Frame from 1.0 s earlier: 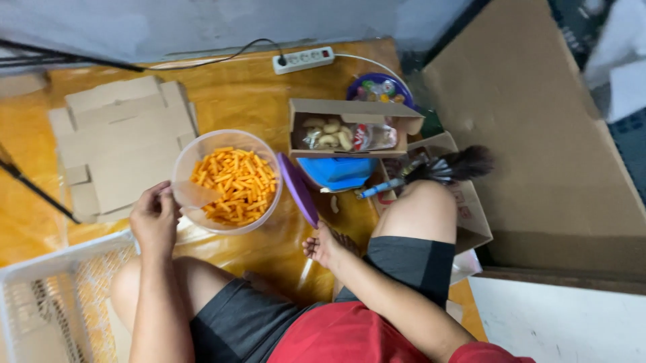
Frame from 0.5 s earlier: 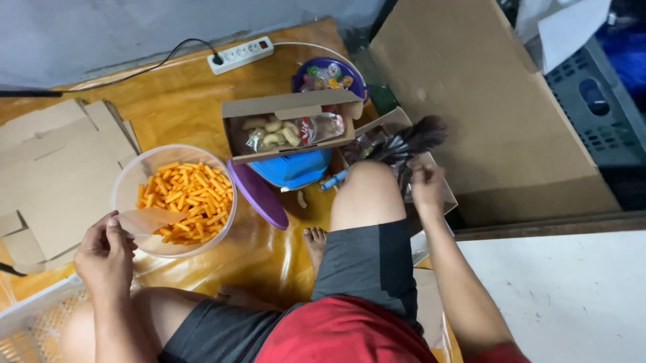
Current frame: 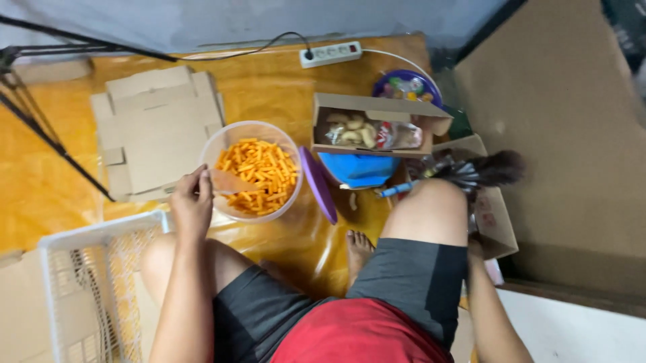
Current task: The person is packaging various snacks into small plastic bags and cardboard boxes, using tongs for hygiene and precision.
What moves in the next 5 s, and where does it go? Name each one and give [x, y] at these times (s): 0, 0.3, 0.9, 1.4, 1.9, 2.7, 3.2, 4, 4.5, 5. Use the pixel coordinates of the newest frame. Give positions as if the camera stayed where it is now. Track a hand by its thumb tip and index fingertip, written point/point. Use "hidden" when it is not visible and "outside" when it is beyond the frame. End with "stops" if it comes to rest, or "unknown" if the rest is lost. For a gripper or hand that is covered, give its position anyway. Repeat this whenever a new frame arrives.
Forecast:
metal tongs: hidden [500, 220] [306, 210] [282, 191] [287, 196] [269, 207] [274, 210] [276, 208] [284, 216] [276, 204]
orange snack stick: hidden hidden hidden hidden hidden [205, 179] [206, 182] [213, 186] [239, 187] hidden
left hand: [204, 174]/[206, 167] [198, 172]/[201, 169] [203, 174]/[203, 169] [203, 176]/[202, 172] [209, 175]/[208, 171] [214, 178]/[214, 171] [217, 180]/[217, 171] [219, 181]/[223, 171] [220, 179]/[223, 170] [223, 181]/[228, 173]
right hand: [455, 226]/[450, 234] [493, 244]/[486, 250] [323, 232]/[325, 209] [297, 209]/[304, 199] [307, 215]/[308, 204] [306, 232]/[296, 214] [308, 236]/[299, 217] [313, 233]/[301, 216] [318, 242]/[309, 216] [301, 227]/[298, 205]

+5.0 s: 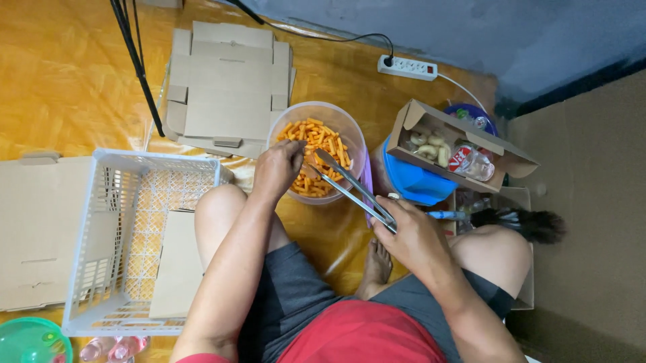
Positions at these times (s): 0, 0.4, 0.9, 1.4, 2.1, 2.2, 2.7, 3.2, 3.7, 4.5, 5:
metal tongs: [354, 192] [344, 183] [357, 191] [352, 185] [352, 197] [346, 192] [362, 178] [356, 163] [359, 176] [353, 192] [362, 185]
small clear plastic bag: [311, 164] [315, 163] [295, 145] [297, 152] [304, 156] [305, 156] [303, 153] [301, 155] [299, 154] [302, 155] [294, 145]
left hand: [299, 153]/[305, 148] [302, 159]/[305, 157] [280, 137]/[278, 133] [286, 143]/[283, 139] [292, 149]/[293, 146] [291, 148]/[291, 147] [287, 143]/[287, 142] [287, 146]/[287, 144] [286, 146]/[286, 143] [287, 145]/[287, 143] [278, 138]/[278, 135]
right hand: [373, 221]/[374, 199] [362, 210]/[365, 192] [372, 216]/[378, 198] [369, 211]/[372, 199] [378, 231]/[376, 209] [375, 227]/[375, 205] [371, 200]/[381, 190] [365, 180]/[371, 174] [373, 198]/[377, 185] [375, 225]/[376, 203] [382, 213]/[385, 191]

